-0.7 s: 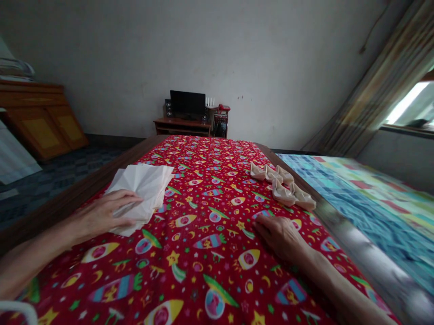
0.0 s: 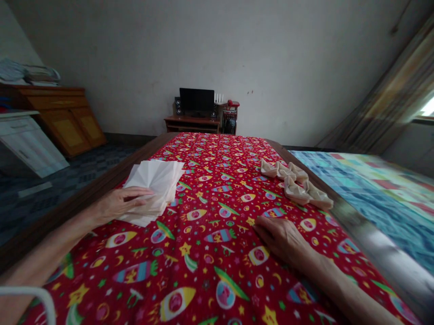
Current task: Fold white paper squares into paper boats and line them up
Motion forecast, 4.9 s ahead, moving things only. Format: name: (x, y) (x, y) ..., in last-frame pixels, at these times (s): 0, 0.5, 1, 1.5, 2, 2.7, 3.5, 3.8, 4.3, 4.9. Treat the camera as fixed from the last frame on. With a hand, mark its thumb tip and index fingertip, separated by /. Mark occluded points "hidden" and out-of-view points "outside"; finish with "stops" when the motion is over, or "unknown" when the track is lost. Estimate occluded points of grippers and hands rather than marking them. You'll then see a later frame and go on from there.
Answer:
white creased paper square: (151, 183) (161, 180) (225, 213) (229, 221) (232, 225) (231, 218) stops
left hand: (149, 200)/(153, 195) (165, 203)/(170, 202) (237, 245)/(235, 246) (200, 228)/(212, 225) (204, 236)/(214, 240) (208, 220)/(200, 231) (208, 217)/(202, 224) (209, 218)/(202, 225) (211, 214)/(213, 211) (230, 245)/(243, 230)
right hand: (257, 226)/(261, 234) (257, 227)/(259, 233) (249, 239)/(236, 230) (260, 238)/(243, 232) (263, 252)/(252, 248) (252, 225)/(263, 238) (251, 222)/(255, 229) stops

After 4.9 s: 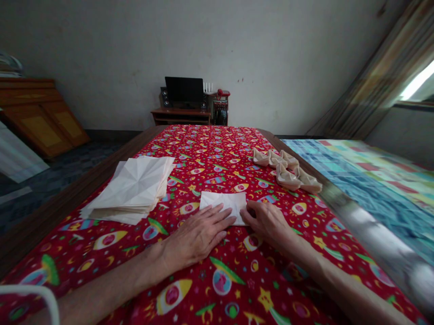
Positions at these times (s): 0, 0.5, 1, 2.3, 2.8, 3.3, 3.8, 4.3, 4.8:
white creased paper square: (223, 207) (224, 207) (223, 207) (225, 209) (225, 209) (224, 210) (223, 209) (224, 213) (226, 218)
left hand: (225, 234)/(237, 219) (224, 235)/(236, 220) (225, 236)/(237, 223) (217, 227)/(222, 217) (222, 222)/(221, 197) (216, 226)/(217, 208) (205, 213)/(217, 210) (214, 221)/(220, 214) (210, 220)/(218, 224)
right hand: (244, 212)/(248, 218) (244, 211)/(248, 216) (245, 215)/(239, 202) (241, 220)/(243, 229) (238, 216)/(233, 198) (239, 216)/(232, 209) (237, 217)/(234, 218) (238, 221)/(227, 219) (239, 221)/(235, 223)

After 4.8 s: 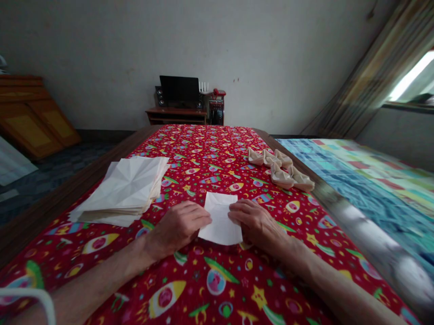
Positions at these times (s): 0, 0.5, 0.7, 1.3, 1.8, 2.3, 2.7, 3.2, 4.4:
white creased paper square: (220, 218) (222, 217) (222, 212) (222, 208) stops
left hand: (205, 220)/(213, 223) (204, 222)/(212, 226) (208, 221)/(212, 225) (211, 204)/(200, 217) (211, 203)/(207, 200) (227, 229)/(235, 212) (227, 230)/(235, 213) (228, 231)/(233, 213) (203, 223)/(211, 219)
right hand: (234, 220)/(229, 222) (246, 230)/(236, 232) (246, 232)/(237, 232) (236, 208)/(242, 218) (236, 205)/(243, 216) (237, 205)/(243, 214) (236, 205)/(243, 213) (232, 231)/(227, 223) (241, 211)/(243, 211)

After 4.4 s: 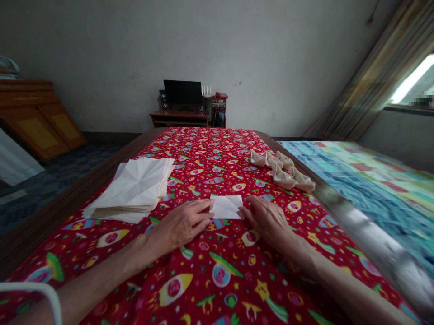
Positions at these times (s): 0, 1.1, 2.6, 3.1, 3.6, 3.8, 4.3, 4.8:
left hand: (208, 220)/(215, 217) (217, 227)/(225, 222) (218, 219)/(211, 226) (218, 219)/(211, 226) (218, 220)/(226, 211) (220, 229)/(234, 222) (220, 241)/(230, 226) (210, 239)/(217, 234)
right hand: (244, 210)/(245, 210) (237, 222)/(238, 228) (246, 238)/(233, 224) (244, 235)/(235, 227) (244, 233)/(237, 231) (243, 234)/(238, 232) (244, 233)/(243, 233) (243, 231)/(243, 233)

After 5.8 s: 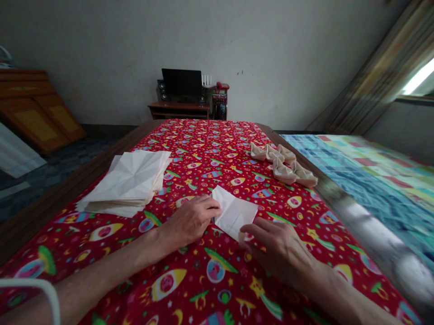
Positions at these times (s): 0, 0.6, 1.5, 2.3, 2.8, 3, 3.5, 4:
white creased paper square: (233, 213) (226, 207) (224, 204) (225, 208) stops
left hand: (213, 214)/(224, 215) (208, 226)/(226, 219) (210, 229)/(229, 220) (221, 202)/(225, 200) (224, 201)/(223, 203) (224, 201)/(223, 203) (224, 202)/(224, 203) (224, 202)/(225, 198)
right hand: (244, 242)/(241, 239) (238, 220)/(238, 230) (234, 209)/(241, 217) stops

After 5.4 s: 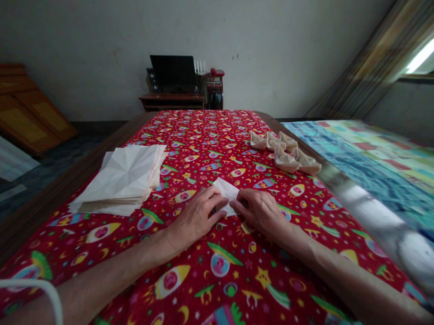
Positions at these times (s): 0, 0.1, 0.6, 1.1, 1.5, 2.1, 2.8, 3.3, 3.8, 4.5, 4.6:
left hand: (226, 211)/(230, 205) (225, 211)/(231, 206) (224, 212)/(229, 199) (222, 200)/(229, 191) (226, 194)/(223, 195) (221, 192)/(226, 178) (210, 215)/(223, 201) (212, 219)/(226, 204) (215, 232)/(229, 217) (229, 208)/(239, 182) (228, 209)/(237, 183)
right hand: (234, 202)/(242, 208) (236, 201)/(241, 203) (241, 238)/(228, 216) (233, 219)/(229, 217) (234, 219)/(231, 219) (231, 217)/(226, 209) (231, 215)/(226, 210) (230, 215)/(226, 209) (236, 210)/(232, 201) (248, 210)/(252, 202) (248, 210)/(251, 202)

